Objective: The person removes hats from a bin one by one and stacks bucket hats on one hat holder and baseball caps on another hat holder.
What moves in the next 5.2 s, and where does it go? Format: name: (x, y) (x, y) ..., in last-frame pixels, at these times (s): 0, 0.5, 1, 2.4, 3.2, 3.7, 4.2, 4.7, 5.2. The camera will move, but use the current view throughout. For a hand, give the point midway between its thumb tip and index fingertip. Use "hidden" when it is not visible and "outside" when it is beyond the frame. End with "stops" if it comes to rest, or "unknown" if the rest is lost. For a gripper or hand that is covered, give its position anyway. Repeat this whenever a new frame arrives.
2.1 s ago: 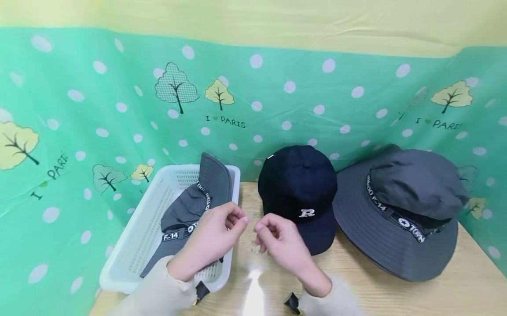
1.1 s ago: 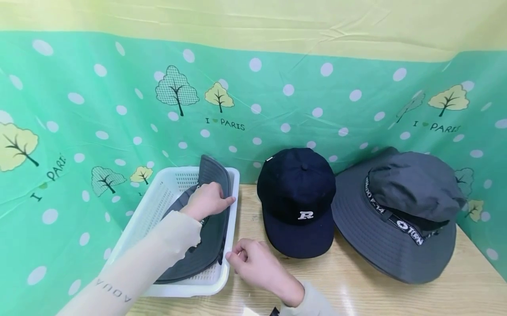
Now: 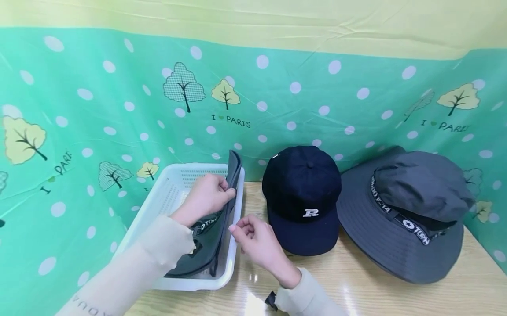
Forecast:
gray bucket hat with lettered band: (208, 221) (214, 218) (212, 219) (210, 196) (201, 174) (196, 174) (187, 182) (194, 216) (190, 224)
left hand: (224, 196) (237, 210) (228, 216) (170, 203) (123, 200) (108, 211) (126, 224) (135, 231) (134, 228)
right hand: (229, 231) (228, 229) (233, 229) (242, 227) (244, 226) (239, 221) (242, 208) (248, 204) (248, 206)

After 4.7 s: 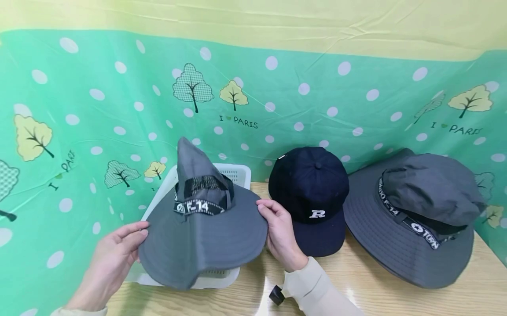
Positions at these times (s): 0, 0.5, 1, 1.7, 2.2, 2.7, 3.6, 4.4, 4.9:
gray bucket hat with lettered band: (203, 215) (199, 223) (208, 219) (248, 218) (295, 210) (339, 205) (413, 209) (453, 211) (441, 197)
left hand: (143, 229) (143, 226) (150, 213) (182, 200) (221, 186) (261, 177) (318, 178) (360, 184) (362, 178)
right hand: (254, 204) (255, 206) (271, 196) (316, 187) (361, 186) (405, 187) unknown

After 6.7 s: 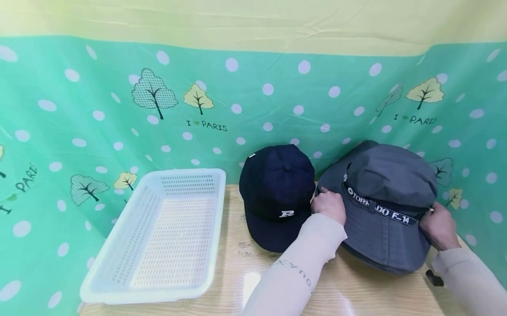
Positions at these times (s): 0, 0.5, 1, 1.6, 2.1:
left hand: (330, 197) (334, 206) (331, 207) (333, 212) (335, 228)

